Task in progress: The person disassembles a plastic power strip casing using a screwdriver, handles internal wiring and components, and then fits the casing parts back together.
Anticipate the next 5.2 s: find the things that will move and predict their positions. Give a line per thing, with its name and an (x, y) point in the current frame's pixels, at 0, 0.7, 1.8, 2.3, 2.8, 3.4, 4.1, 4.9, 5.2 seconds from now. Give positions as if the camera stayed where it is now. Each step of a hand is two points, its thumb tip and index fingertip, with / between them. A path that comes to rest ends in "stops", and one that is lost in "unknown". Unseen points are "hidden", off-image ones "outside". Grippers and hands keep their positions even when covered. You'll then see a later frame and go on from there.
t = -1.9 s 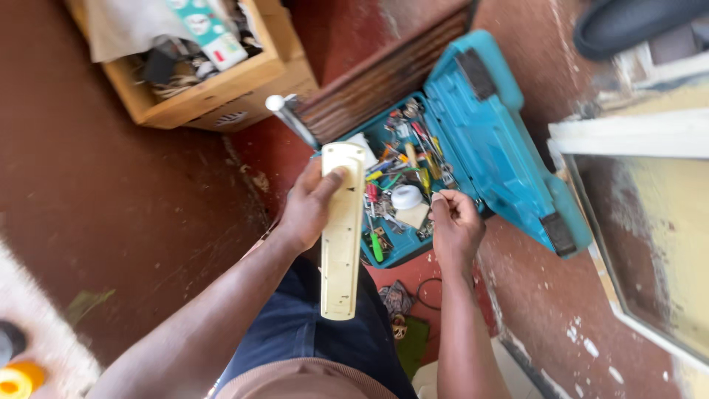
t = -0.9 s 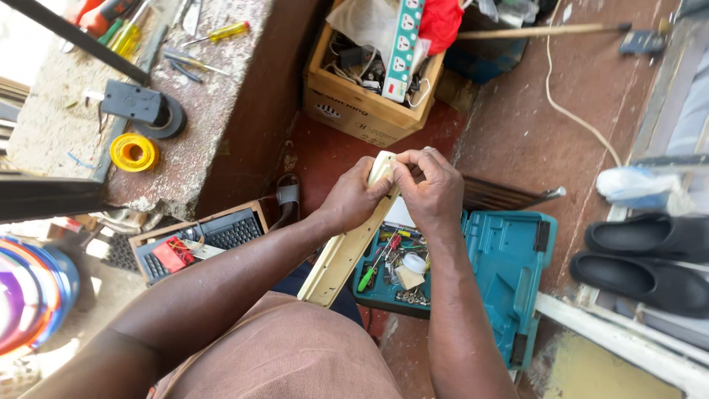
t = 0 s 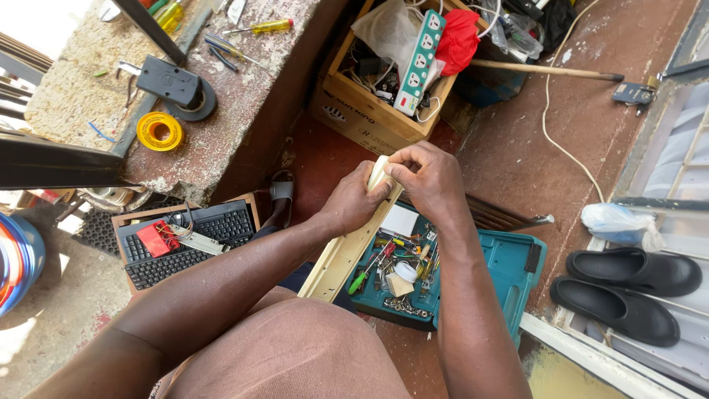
cream plastic power strip: (350, 238) (354, 240) (307, 203) (282, 176) (274, 148) stops
yellow-handled screwdriver with red cap: (264, 27) (264, 27) (264, 27) (223, 17) (199, 7) (178, 6) (183, 13) (179, 17) (162, 6)
left hand: (391, 182)/(382, 174) (391, 185)/(383, 177) (310, 131)/(311, 133) (275, 111)/(279, 114) (260, 79)/(258, 75) (264, 76)/(259, 68) stops
right hand: (388, 167)/(392, 163) (396, 167)/(395, 161) (280, 71)/(278, 63) (263, 27)/(259, 15) (257, 41)/(259, 28) (253, 38)/(248, 24) (253, 44)/(247, 30) (233, 45)/(263, 38) (229, 42)/(250, 28)

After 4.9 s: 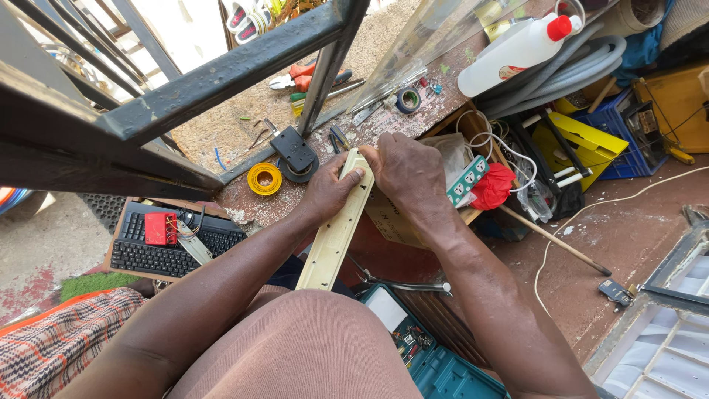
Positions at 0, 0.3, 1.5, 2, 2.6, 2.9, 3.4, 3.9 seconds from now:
yellow-handled screwdriver with red cap: (370, 156) (371, 152) (365, 151) (368, 151) (375, 153) (379, 154) (374, 151) (390, 137)
right hand: (363, 153)/(387, 157) (365, 153)/(384, 150) (364, 149)/(383, 150) (368, 149)/(386, 150) (370, 153)/(385, 137) (366, 149)/(386, 147) (365, 150)/(381, 146) (373, 122)/(395, 134)

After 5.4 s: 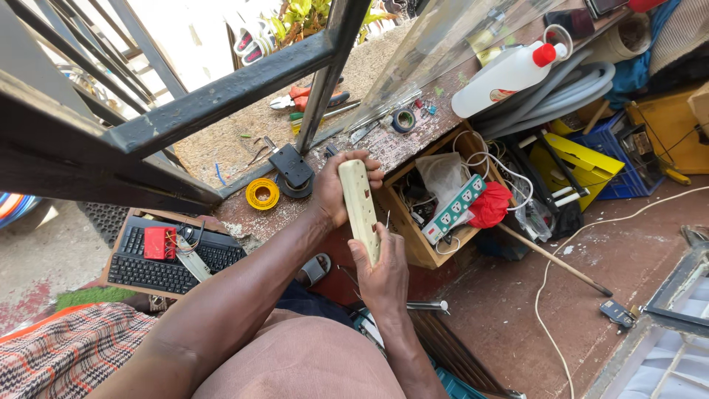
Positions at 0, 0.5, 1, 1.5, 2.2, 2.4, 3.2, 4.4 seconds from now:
cream plastic power strip: (361, 211) (363, 210) (364, 206) (380, 248) (350, 240) stops
yellow-handled screwdriver with red cap: (387, 225) (390, 218) (388, 216) (399, 213) (413, 209) (386, 182) (363, 168) hidden
left hand: (342, 153)/(366, 154) (344, 147)/(370, 152) (347, 147)/(375, 149) (354, 161)/(383, 155) (357, 178)/(358, 156) (353, 178)/(354, 157) (355, 182)/(355, 162) (358, 182)/(354, 164)
right hand: (351, 243)/(379, 223) (353, 242)/(381, 221) (356, 245)/(379, 223) (407, 241)/(368, 236) (404, 209)/(404, 194) (373, 181)/(373, 169) (357, 174)/(362, 161) (356, 165)/(361, 163)

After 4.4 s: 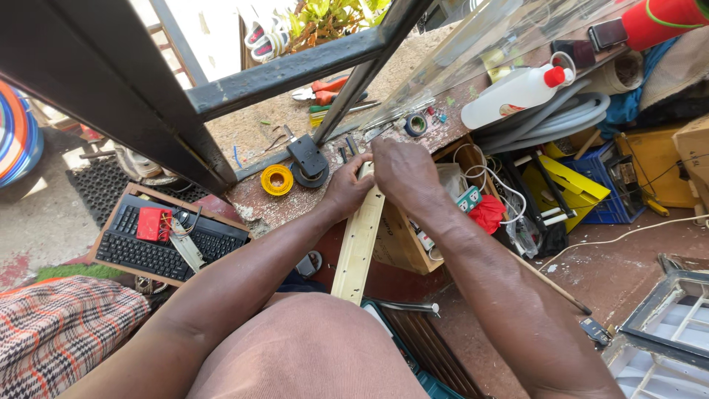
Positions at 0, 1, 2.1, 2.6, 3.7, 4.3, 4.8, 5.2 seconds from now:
yellow-handled screwdriver with red cap: hidden (381, 163) hidden hidden hidden hidden hidden (406, 184)
left hand: (377, 176)/(375, 159) (376, 177)/(376, 159) (375, 179)/(378, 159) (380, 178)/(380, 154) (416, 194)/(400, 165) (411, 197)/(386, 159) (397, 188)/(398, 179) (383, 180)/(376, 172)
right hand: (379, 158)/(384, 157) (387, 165)/(391, 158) (386, 173)/(389, 170) (385, 163)/(393, 164) (404, 213)/(371, 208) (404, 215)/(375, 205) (401, 214)/(369, 215) (412, 190)/(413, 180)

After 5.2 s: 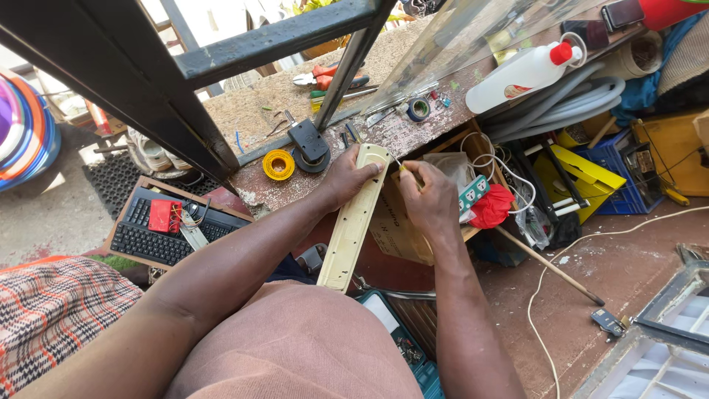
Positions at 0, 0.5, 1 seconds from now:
yellow-handled screwdriver with red cap: (402, 168) (417, 164) (413, 163)

